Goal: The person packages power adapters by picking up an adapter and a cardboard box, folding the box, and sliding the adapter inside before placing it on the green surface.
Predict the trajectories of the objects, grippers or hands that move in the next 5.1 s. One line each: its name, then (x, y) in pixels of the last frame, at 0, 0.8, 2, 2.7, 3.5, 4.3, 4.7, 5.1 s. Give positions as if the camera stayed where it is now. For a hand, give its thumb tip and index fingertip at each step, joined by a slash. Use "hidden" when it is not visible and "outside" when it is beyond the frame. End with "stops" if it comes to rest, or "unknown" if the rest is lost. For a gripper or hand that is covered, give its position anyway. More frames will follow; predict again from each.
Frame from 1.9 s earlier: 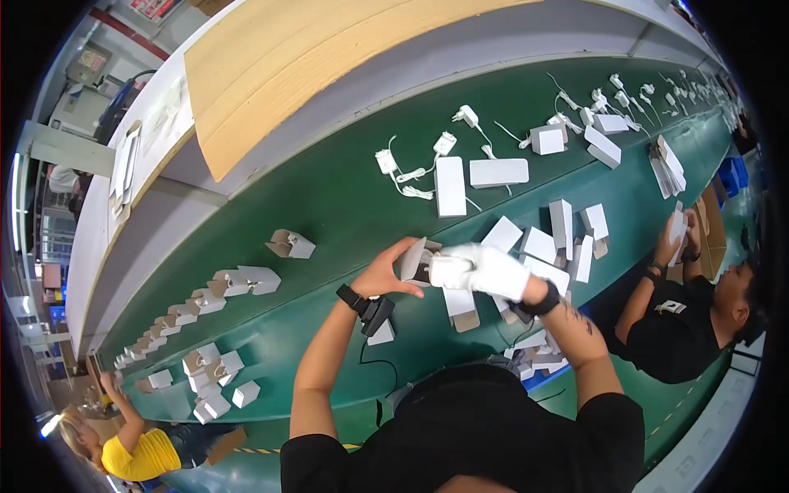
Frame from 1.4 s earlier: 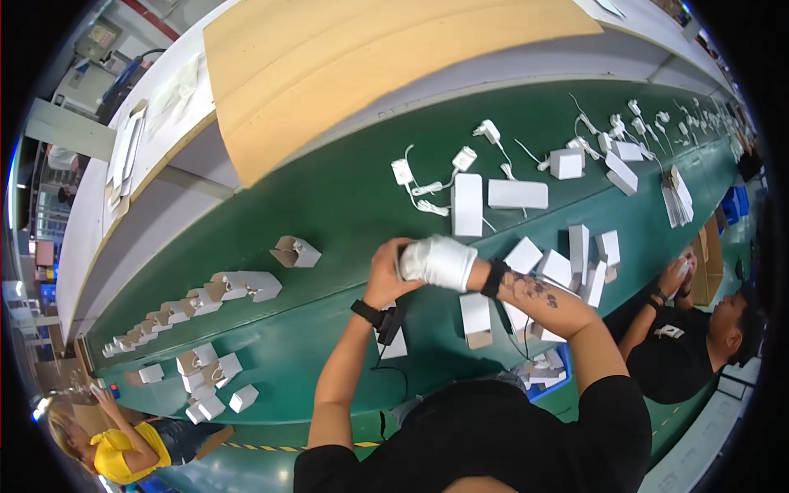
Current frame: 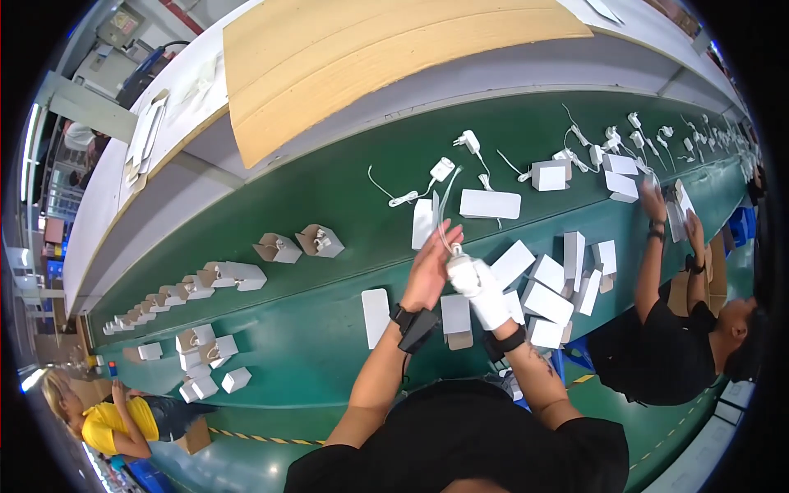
white cardboard box: (424, 222) (424, 254) (295, 237) stops
white cardboard box: (489, 205) (489, 205) (489, 205) (489, 205) (434, 235) (413, 270) (398, 270) (391, 274)
white power adapter: (460, 267) (469, 279) (304, 233) (304, 233) hidden hidden hidden hidden
white power adapter: (441, 169) (441, 169) (389, 198) (440, 270) (505, 260) (421, 260) (404, 262) (410, 270)
left hand: (433, 238)/(440, 226) (412, 261)/(411, 233) (336, 266)/(310, 259) (421, 250)/(437, 238) (440, 256)/(437, 220) (424, 295)/(418, 251) (413, 290)/(402, 253) (406, 291)/(396, 259)
right hand: (448, 282)/(446, 271) (484, 272)/(460, 273) (400, 201)/(404, 190) (438, 276)/(442, 265) (511, 281)/(499, 269) (424, 273)/(429, 261) (409, 269)/(411, 259) (423, 274)/(422, 267)

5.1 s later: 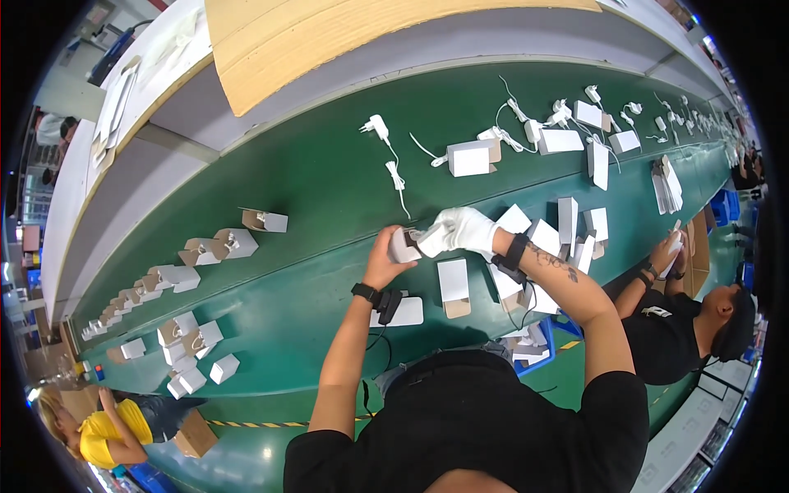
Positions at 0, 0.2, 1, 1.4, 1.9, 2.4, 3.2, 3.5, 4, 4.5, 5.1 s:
white cardboard box: (404, 245) (414, 253) (417, 257) (407, 257) (405, 258) (403, 254) (262, 244) (212, 279) stops
white cardboard box: (399, 311) (399, 311) (399, 311) (399, 311) (399, 311) (399, 311) (399, 311) (399, 311) (399, 311) (399, 311) (391, 324)
white power adapter: (432, 242) (435, 250) (429, 258) (414, 259) (414, 259) (412, 251) (268, 242) (246, 248) stops
white power adapter: (377, 126) (377, 126) (377, 126) (377, 126) (377, 126) (377, 126) (377, 126) (249, 173) (364, 331) (436, 375) (376, 395)
left hand: (419, 264)/(408, 228) (422, 267)/(412, 233) (425, 268)/(424, 236) (419, 268)/(413, 235) (418, 268)/(412, 235) (420, 268)/(409, 234) (291, 244)/(265, 229) (290, 284)/(279, 272) (349, 274)/(363, 283) (400, 316)/(394, 277) (399, 351)/(404, 303)
right hand: (440, 246)/(438, 237) (441, 250)/(435, 242) (431, 262)/(428, 252) (416, 269)/(418, 261) (423, 259)/(421, 237) (421, 253)/(420, 240) (332, 163)/(351, 135) (320, 171)/(330, 151) (395, 308)/(399, 305) (451, 340)/(443, 314) (418, 346)/(408, 333)

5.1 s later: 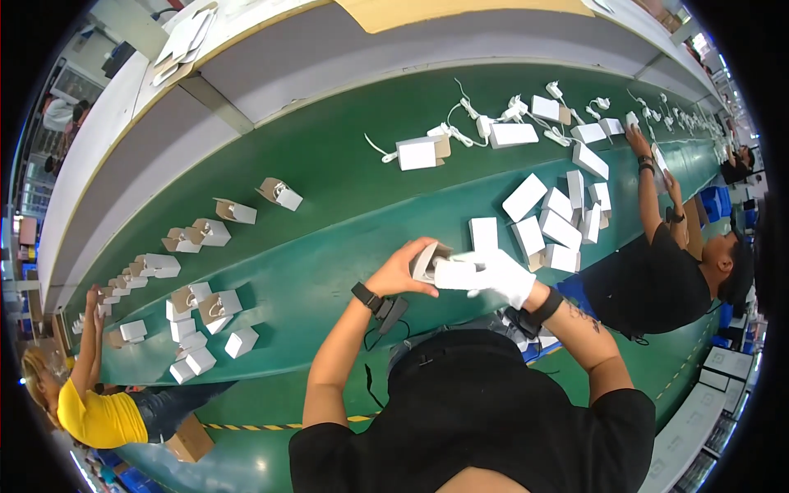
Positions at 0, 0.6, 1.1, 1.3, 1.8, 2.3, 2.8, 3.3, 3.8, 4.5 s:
white cardboard box: (429, 264) (402, 237) (406, 255) (392, 264) (405, 284) (363, 216) (271, 177) stops
white cardboard box: (419, 153) (419, 153) (419, 153) (419, 153) (419, 153) (419, 153) (419, 153) (419, 153) (419, 153) (420, 206)
white power adapter: (454, 274) (433, 224) (428, 279) (442, 284) (426, 283) (366, 220) (305, 179) stops
white power adapter: (438, 132) (438, 132) (438, 132) (438, 132) (438, 132) (438, 132) (415, 154) (473, 208) (466, 212) (436, 206)
left hand: (437, 293)/(440, 245) (424, 259)/(407, 216) (428, 267)/(413, 225) (419, 269)/(402, 229) (429, 287)/(418, 241) (393, 241)/(371, 212) (317, 226)/(281, 223) (432, 210)/(465, 205) (420, 205)/(406, 173) (419, 235)/(419, 203)
right hand: (464, 271)/(449, 266) (453, 226)/(443, 232) (447, 262)/(429, 274) (464, 263)/(437, 281) (431, 271)/(425, 253) (425, 198)/(413, 191) (426, 165)/(423, 153) (483, 216)/(470, 203) (454, 236)/(453, 219) (431, 228)/(428, 211)

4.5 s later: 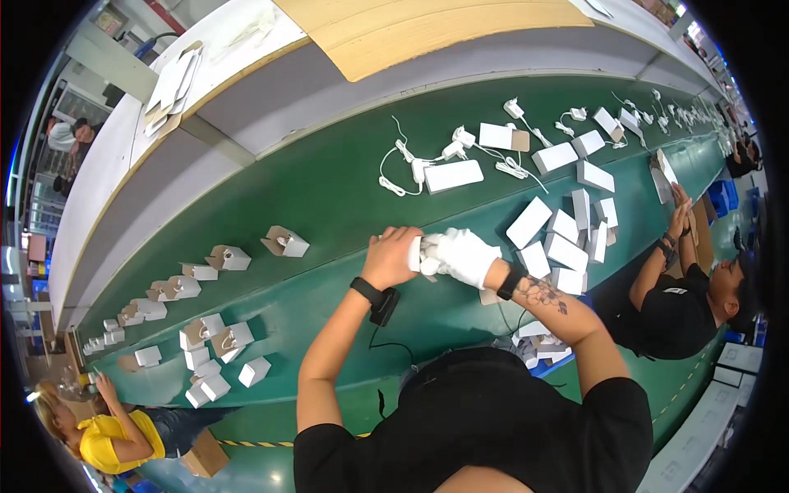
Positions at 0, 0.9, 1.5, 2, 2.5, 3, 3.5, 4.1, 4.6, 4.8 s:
white cardboard box: (415, 254) (395, 239) (260, 235) stops
white cardboard box: (454, 175) (454, 175) (454, 175) (454, 175) (454, 175) (433, 236) (425, 244) (389, 230) (341, 222) (320, 213)
white power adapter: (433, 253) (408, 239) (318, 219) (318, 219) hidden hidden hidden hidden hidden hidden
white power adapter: (418, 170) (418, 170) (402, 177) (464, 252) (477, 230) (510, 259) (445, 233) (387, 216) (344, 224) (325, 215)
white power adapter: (464, 138) (464, 138) (464, 138) (464, 138) (464, 138) (464, 138) (464, 138) (464, 138) (464, 138) (383, 173)
left hand: (422, 269)/(420, 237) (430, 253)/(415, 225) (371, 264)/(343, 251) (432, 226)/(450, 215) (438, 207)/(445, 197) (434, 269)/(435, 224) (439, 275)/(432, 226) (418, 252)/(396, 225) (383, 241)/(352, 222) (359, 228)/(316, 214)
right hand: (432, 265)/(429, 246) (419, 254)/(419, 245) (419, 180)/(428, 167) (460, 261)/(462, 238) (467, 244)/(461, 228) (511, 251)/(467, 249) (447, 251)/(441, 240) (402, 244)/(400, 240) (384, 208)/(381, 201) (404, 188)/(391, 180)

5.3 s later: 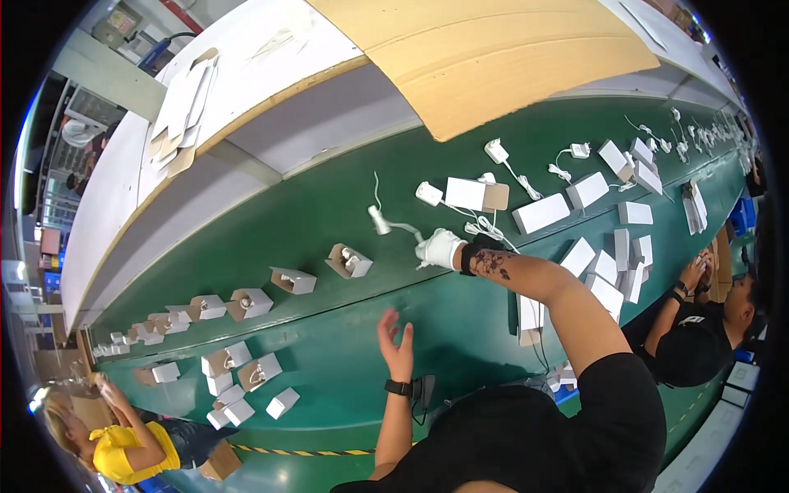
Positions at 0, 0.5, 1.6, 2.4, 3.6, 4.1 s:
white cardboard box: (471, 194) (471, 194) (447, 209) (462, 266) (461, 305) (342, 264)
white cardboard box: (530, 317) (530, 317) (530, 317) (530, 317) (530, 317) (517, 291)
white power adapter: (427, 251) (509, 318) (559, 250) (535, 285) (503, 381) (342, 289)
left hand: (408, 324)/(384, 308) (467, 296)/(496, 297) (435, 216)/(441, 186) (469, 283)/(458, 249) (474, 319)/(463, 286) (359, 269)/(328, 258)
right hand: (428, 261)/(427, 256) (500, 295)/(488, 292) (537, 271)/(522, 258) (494, 280)/(488, 253) (486, 312)/(478, 300) (503, 301)/(525, 272)

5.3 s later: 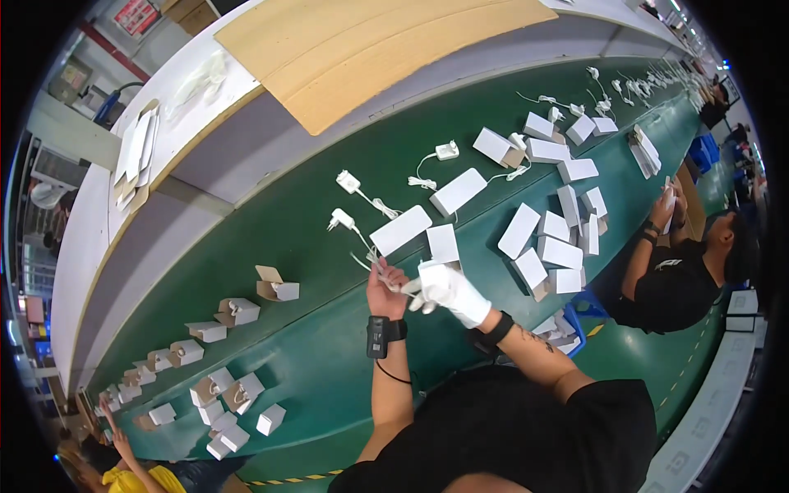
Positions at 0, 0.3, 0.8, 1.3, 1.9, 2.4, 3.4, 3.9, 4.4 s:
white cardboard box: (401, 230) (401, 230) (401, 236) (416, 293) (370, 297) (274, 289) stops
white cardboard box: (443, 244) (443, 244) (443, 244) (443, 244) (443, 244) (438, 252) (430, 269) (428, 287) (411, 303)
white power adapter: (430, 276) (436, 283) (503, 257) (451, 282) (389, 287) (274, 288) stops
white power adapter: (341, 218) (341, 218) (341, 218) (341, 218) (341, 218) (333, 238) (479, 298) (483, 306) (495, 339)
left hand: (368, 267)/(380, 263) (417, 246)/(430, 233) (399, 264)/(377, 228) (422, 322)/(417, 268) (398, 297)/(378, 264) (326, 315)/(299, 317) (445, 277)/(433, 237) (409, 298)/(414, 275) (420, 323)/(412, 289)
right hand: (421, 291)/(408, 280) (429, 292)/(420, 277) (512, 251)/(482, 254) (461, 278)/(439, 275) (406, 286)/(401, 277) (342, 237)/(340, 231) (478, 295)/(467, 291) (480, 306)/(473, 304) (504, 333)/(485, 338)

